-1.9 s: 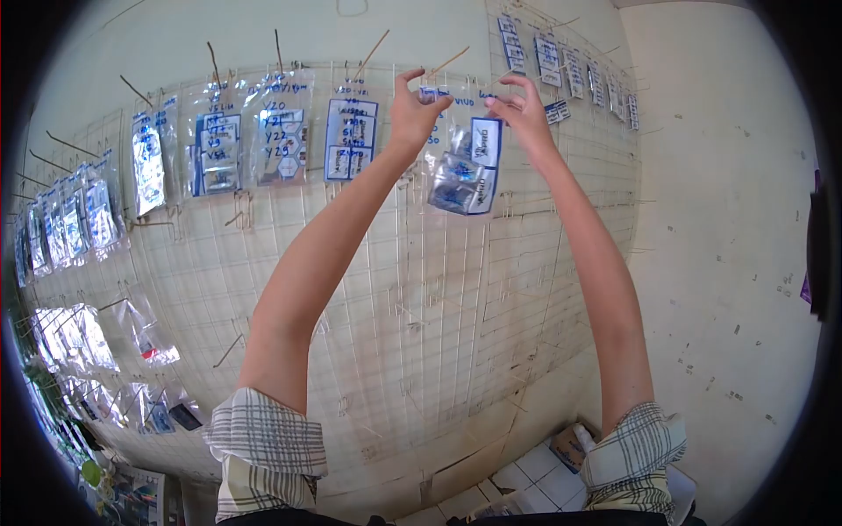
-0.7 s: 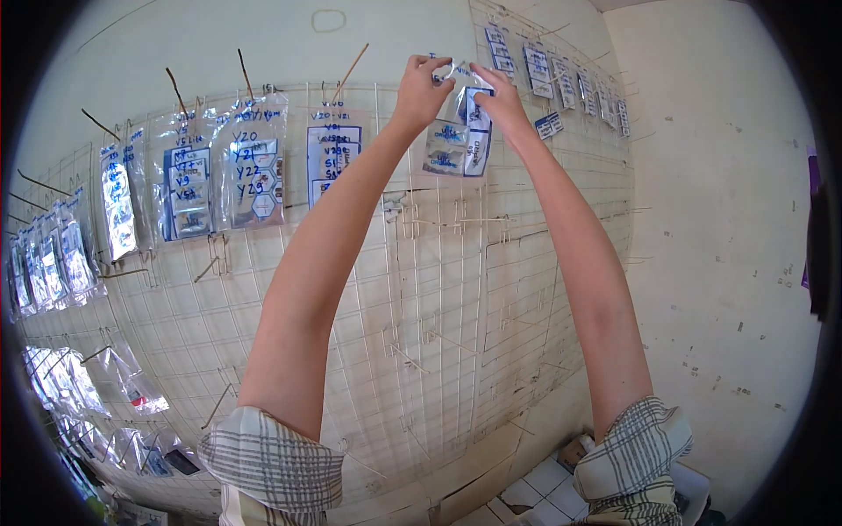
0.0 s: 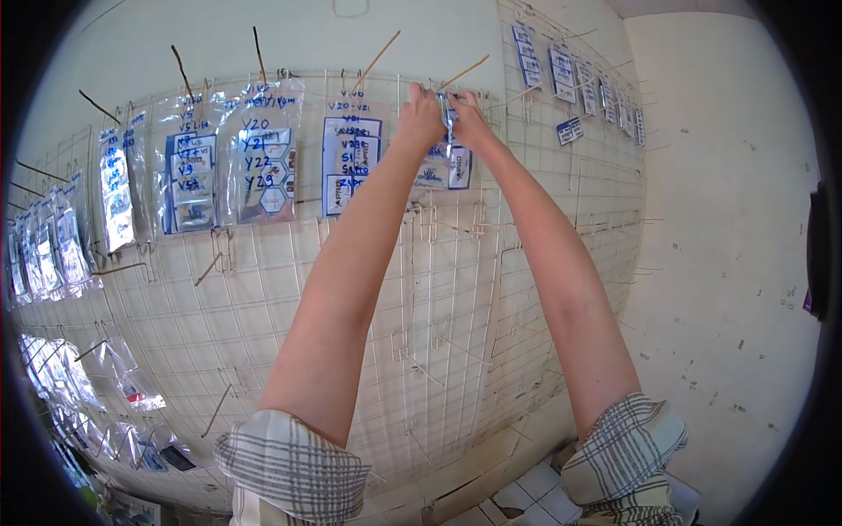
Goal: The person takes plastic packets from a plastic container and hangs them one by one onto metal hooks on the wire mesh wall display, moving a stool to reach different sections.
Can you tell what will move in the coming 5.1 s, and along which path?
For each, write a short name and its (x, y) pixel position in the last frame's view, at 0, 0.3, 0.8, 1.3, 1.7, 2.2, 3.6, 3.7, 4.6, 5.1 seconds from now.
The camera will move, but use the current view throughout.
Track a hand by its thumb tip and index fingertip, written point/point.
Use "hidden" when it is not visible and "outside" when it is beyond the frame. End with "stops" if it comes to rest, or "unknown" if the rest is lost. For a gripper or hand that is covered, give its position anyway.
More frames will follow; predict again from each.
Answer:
clear Vivo packet with four blue-edged cards: hidden hidden hidden hidden hidden hidden (573, 458) (582, 435) (553, 146) (538, 136)
left hand: (442, 130)/(429, 94) (440, 132)/(427, 100) (553, 215)/(523, 186) (538, 493)/(538, 492) outside outside (544, 471)/(535, 474) (553, 453)/(543, 453) (565, 145)/(546, 98) (544, 136)/(520, 90)
right hand: (452, 123)/(445, 93) (453, 135)/(456, 97) (575, 231)/(580, 194) (583, 508)/(580, 503) outside outside (595, 457)/(624, 434) (607, 431)/(631, 405) (573, 133)/(567, 96) (554, 120)/(547, 86)

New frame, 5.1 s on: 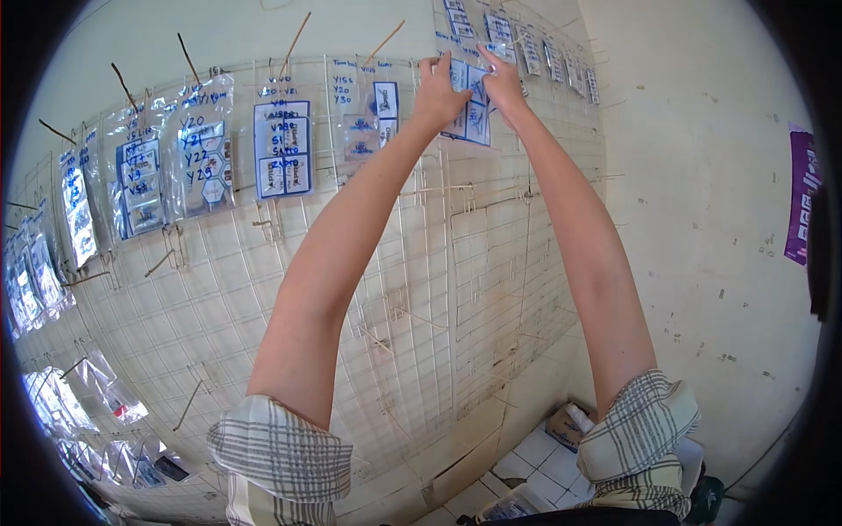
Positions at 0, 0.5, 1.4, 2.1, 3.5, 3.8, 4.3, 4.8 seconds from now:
clear Vivo packet with four blue-edged cards: (468, 95) (466, 96) (458, 105) (422, 122) hidden hidden hidden hidden
left hand: (472, 93)/(444, 51) (460, 99)/(439, 54) (460, 85)/(425, 56) (429, 116)/(403, 91) outside outside outside outside
right hand: (485, 77)/(475, 45) (481, 78)/(471, 46) (467, 87)/(454, 59) (426, 112)/(431, 87) unknown

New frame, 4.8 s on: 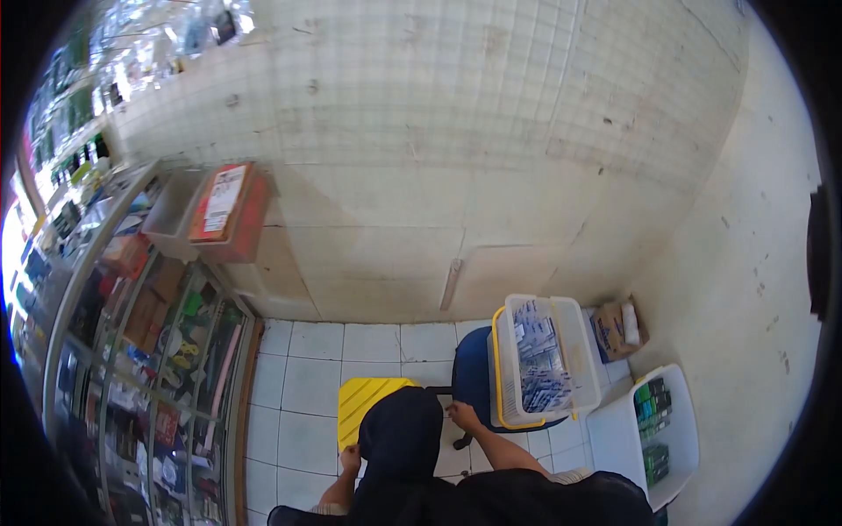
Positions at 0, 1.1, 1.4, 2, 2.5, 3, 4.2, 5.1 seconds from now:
yellow plastic stool: (375, 414) (386, 423) (384, 427) (411, 467) outside (599, 515) (602, 380) (587, 367)
left hand: (356, 439)/(353, 443) (348, 419)/(339, 418) (347, 420)/(343, 425) (368, 474)/(364, 474) outside outside/(565, 521) (598, 379)/(585, 386) (579, 370)/(568, 366)
right hand: (450, 405)/(446, 405) (412, 416)/(420, 417) (411, 416)/(420, 422) (456, 471)/(462, 472) outside outside (637, 367)/(631, 375) (614, 358)/(612, 361)

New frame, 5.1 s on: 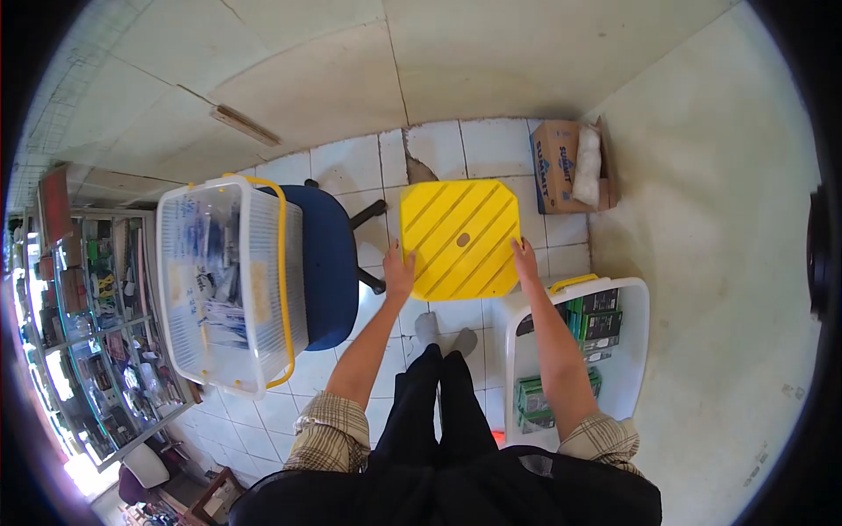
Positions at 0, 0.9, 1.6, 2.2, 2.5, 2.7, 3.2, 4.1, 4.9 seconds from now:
yellow plastic stool: (462, 239) (431, 239) stops
left hand: (417, 255)/(399, 242) (385, 348)/(381, 344) (305, 386)/(306, 379) (263, 436)/(277, 420) outside/(308, 522) (452, 504)/(445, 489) (193, 378)/(190, 372) unknown
right hand: (511, 240)/(518, 239) (536, 304)/(538, 303) (512, 63)/(488, 66) outside outside/(334, 14) (249, 91)/(273, 106) (154, 269)/(152, 275) unknown

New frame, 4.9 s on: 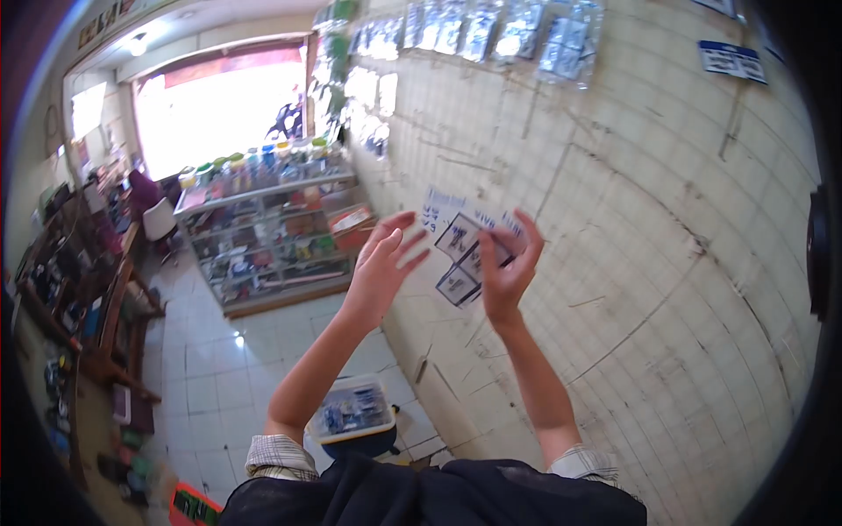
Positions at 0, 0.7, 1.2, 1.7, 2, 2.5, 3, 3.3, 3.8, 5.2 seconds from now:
clear Vivo packet with three blue-edged cards: (467, 247) (642, 123) outside outside outside (625, 14) (637, 48) (633, 40) stops
left hand: (401, 233)/(415, 217) (609, 115)/(596, 72) outside outside outside (613, 4)/outside (632, 62)/(615, 23) (564, 47)/(551, 27) (310, 330)/(310, 325) (328, 420)/(325, 409)
right hand: (482, 237)/(512, 215) (653, 77)/(696, 47) outside outside outside outside (653, 33)/(652, 11) (553, 14)/(559, 4) (356, 307)/(360, 305) (347, 416)/(350, 412)

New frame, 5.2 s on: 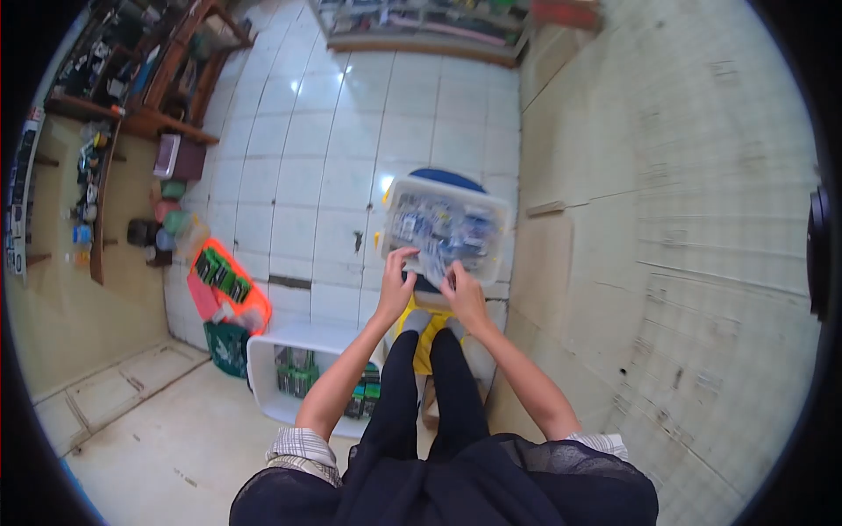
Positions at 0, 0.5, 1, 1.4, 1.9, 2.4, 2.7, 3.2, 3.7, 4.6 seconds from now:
left hand: (413, 274)/(416, 252) (716, 464)/(785, 383) unknown

